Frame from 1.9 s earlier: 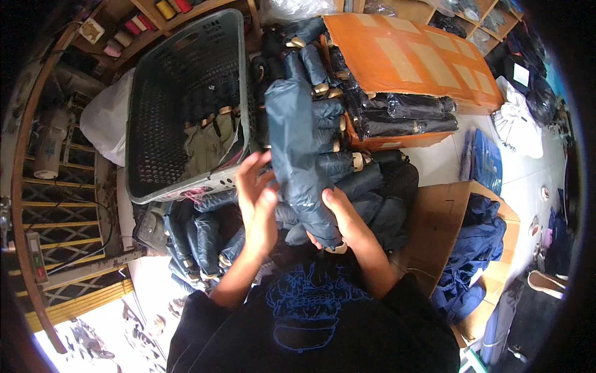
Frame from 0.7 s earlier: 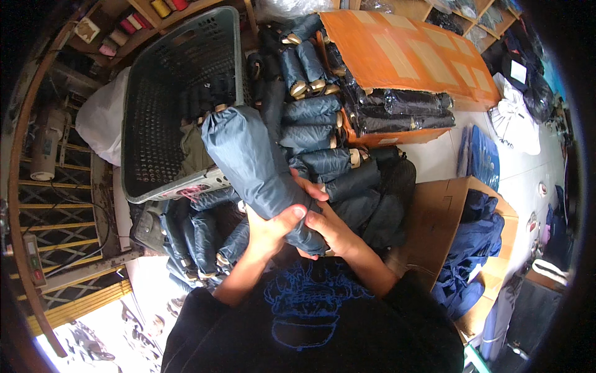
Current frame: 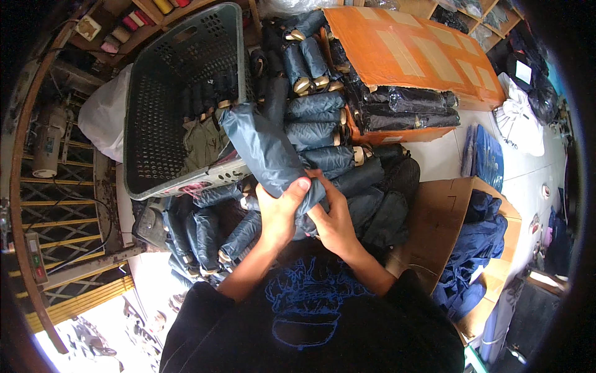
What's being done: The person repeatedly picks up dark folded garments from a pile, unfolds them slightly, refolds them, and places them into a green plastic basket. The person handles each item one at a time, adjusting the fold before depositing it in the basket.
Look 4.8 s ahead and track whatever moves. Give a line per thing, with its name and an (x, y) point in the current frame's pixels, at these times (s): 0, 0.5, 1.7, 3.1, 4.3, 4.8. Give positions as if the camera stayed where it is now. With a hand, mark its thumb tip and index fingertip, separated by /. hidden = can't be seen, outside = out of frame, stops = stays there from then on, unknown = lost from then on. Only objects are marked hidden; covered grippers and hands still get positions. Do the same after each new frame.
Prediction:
folded umbrella in dark blue sleeve: (272, 159) (258, 154) (228, 232) hidden hidden hidden
dark blue folded umbrella: hidden hidden hidden (253, 76) (246, 69) (218, 57)
left hand: (304, 180)/(304, 170) (265, 169)/(277, 139) (255, 247)/(237, 224) (259, 79)/(248, 84) (252, 86)/(254, 71) (228, 52)/(218, 52)
right hand: (300, 202)/(301, 171) (288, 207)/(299, 174) (276, 248)/(275, 224) (338, 160)/(336, 147) (337, 159)/(337, 151) (342, 157)/(338, 152)

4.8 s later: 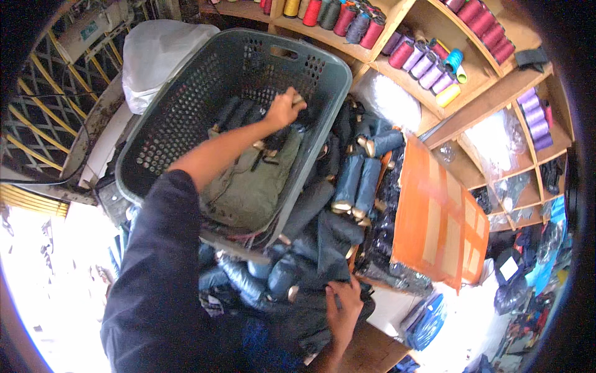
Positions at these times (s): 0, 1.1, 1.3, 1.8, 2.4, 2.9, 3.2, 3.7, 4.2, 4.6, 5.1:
dark blue folded umbrella: (292, 103) (336, 313) (325, 307) (317, 313) (314, 327) (317, 323) (317, 322) (324, 307) (324, 306) (318, 320) (321, 322)
dark blue umbrella sleeve: (333, 247) (295, 273) (290, 279) (292, 291) (282, 322) (283, 316) (281, 314) (306, 276) (322, 259) (343, 273) (331, 267)
left hand: (304, 106)/(296, 97) (279, 297)/(298, 285) (271, 292)/(283, 277) (263, 297)/(279, 283) (285, 315)/(292, 309) (286, 295)/(286, 293) (296, 294)/(291, 286) (309, 293)/(314, 271) (307, 296)/(311, 286) (318, 287)/(326, 286) (325, 292)/(333, 289)
right hand: (331, 289)/(332, 285) (358, 308)/(331, 300) (347, 305)/(328, 289) (341, 311)/(310, 295) (342, 328)/(300, 304) (342, 323)/(304, 302) (343, 324)/(309, 305) (344, 302)/(323, 291) (346, 303)/(325, 292) (333, 325)/(321, 302) (328, 329)/(329, 303)

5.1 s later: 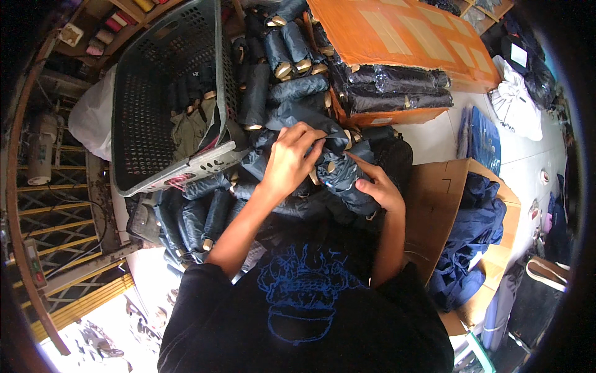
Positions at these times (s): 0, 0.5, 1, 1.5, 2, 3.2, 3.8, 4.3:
dark blue folded umbrella: (346, 182) (345, 183) (341, 182) (338, 182) (326, 182) (314, 176) (313, 180) (311, 180)
dark blue umbrella sleeve: (305, 119) (294, 112) (303, 120) (299, 114) (282, 134) (252, 156) (262, 145) (262, 146)
left hand: (319, 146)/(322, 136) (309, 158)/(320, 150) (307, 165)/(312, 150) (301, 167)/(303, 163) (295, 175)/(290, 165) (290, 180)/(283, 154) (292, 184)/(294, 164) (289, 188)/(291, 171)
right hand: (355, 182)/(344, 159) (349, 180)/(344, 150) (350, 175)/(340, 155) (341, 179)/(339, 154) (332, 177)/(332, 153) (316, 191)/(320, 150) (318, 195)/(317, 155) (313, 198)/(315, 152)

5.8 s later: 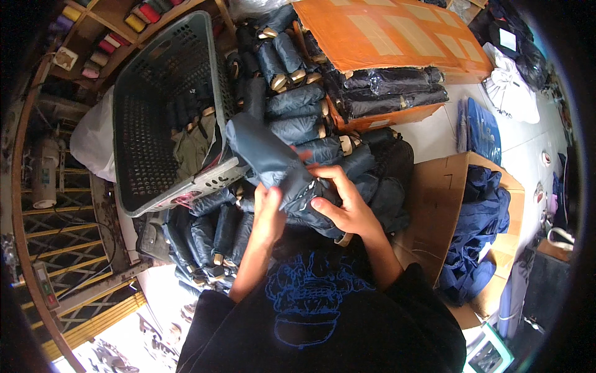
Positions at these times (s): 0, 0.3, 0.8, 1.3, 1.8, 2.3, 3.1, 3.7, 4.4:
dark blue folded umbrella: (303, 196) (297, 190) (289, 181) (279, 170) (265, 161) (255, 175) (242, 169) (246, 172) (249, 170)
dark blue umbrella sleeve: (266, 154) (258, 158) (251, 149) (254, 145) (246, 143) (238, 162) (233, 159) (239, 164) (245, 164)
left hand: (274, 188)/(292, 154) (304, 194)/(301, 176) (296, 179)/(300, 161) (295, 188)/(297, 158) (283, 169)/(283, 144) (275, 188)/(281, 158) (283, 193)/(283, 173) (266, 188)/(277, 157) (286, 205)/(288, 175)
right hand: (313, 201)/(312, 171) (316, 197)/(320, 160) (313, 196)/(314, 167) (309, 199)/(306, 181) (303, 203)/(307, 181) (295, 212)/(297, 182) (292, 207)/(286, 192) (302, 206)/(283, 212) (290, 222)/(281, 211)

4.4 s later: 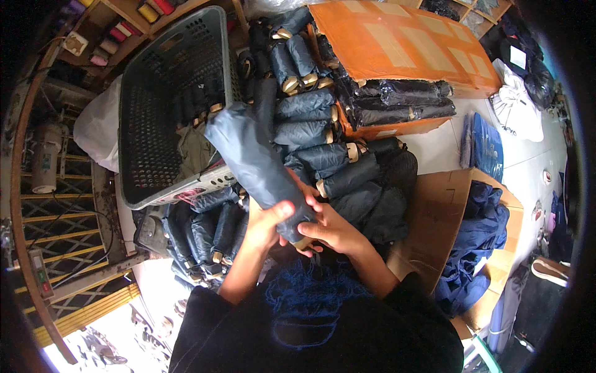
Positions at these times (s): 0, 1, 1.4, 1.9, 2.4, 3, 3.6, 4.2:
dark blue folded umbrella: (262, 173) (190, 229) (190, 232) (183, 221) stops
dark blue umbrella sleeve: (258, 168) (190, 229) (190, 232) (183, 219) stops
dark blue umbrella sleeve: hidden (330, 212) (325, 204) (284, 188) (296, 141) (326, 109) (315, 99) (295, 121)
dark blue folded umbrella: hidden hidden hidden (219, 90) (219, 90) (219, 90) (222, 84) (348, 150)
left hand: (294, 210)/(296, 179) (209, 246)/(185, 240) (198, 247)/(180, 238) (267, 201)/(261, 183) (296, 161)/(292, 145) (206, 68)/(206, 68) (224, 88)/(222, 93) (320, 192)/(328, 165)
right hand: (294, 226)/(285, 214) (317, 227)/(310, 211) (318, 204)/(321, 192) (283, 195)/(287, 184) (311, 160)/(320, 155) (345, 126)/(345, 129) (326, 128)/(328, 126) (380, 130)/(331, 130)

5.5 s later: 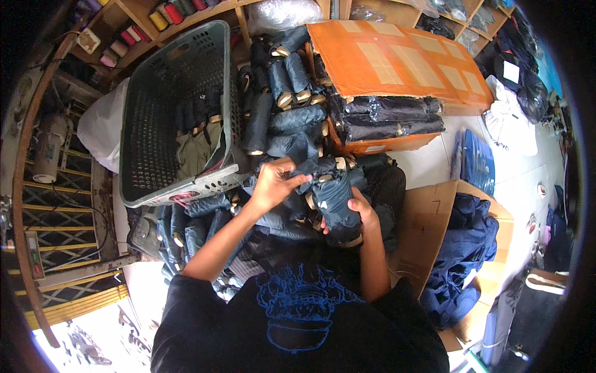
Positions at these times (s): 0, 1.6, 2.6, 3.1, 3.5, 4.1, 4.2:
dark blue umbrella sleeve: (298, 157) (289, 158) (287, 151) (278, 141) (275, 147) (279, 150) (272, 156)
dark blue folded umbrella: (337, 203) (321, 192) (325, 193) (318, 193) (316, 187) (317, 199) (315, 197)
left hand: (305, 179)/(294, 178) (291, 185)/(289, 183) (296, 183)/(296, 180) (289, 182)/(289, 178) (298, 193)/(291, 178) (267, 183)/(288, 165) (273, 183)/(290, 167)
right hand: (349, 202)/(324, 192) (315, 211)/(320, 171) (318, 205)/(317, 178) (310, 206)/(313, 175) (310, 205)/(325, 167) (313, 220)/(328, 179) (313, 222)/(325, 180)

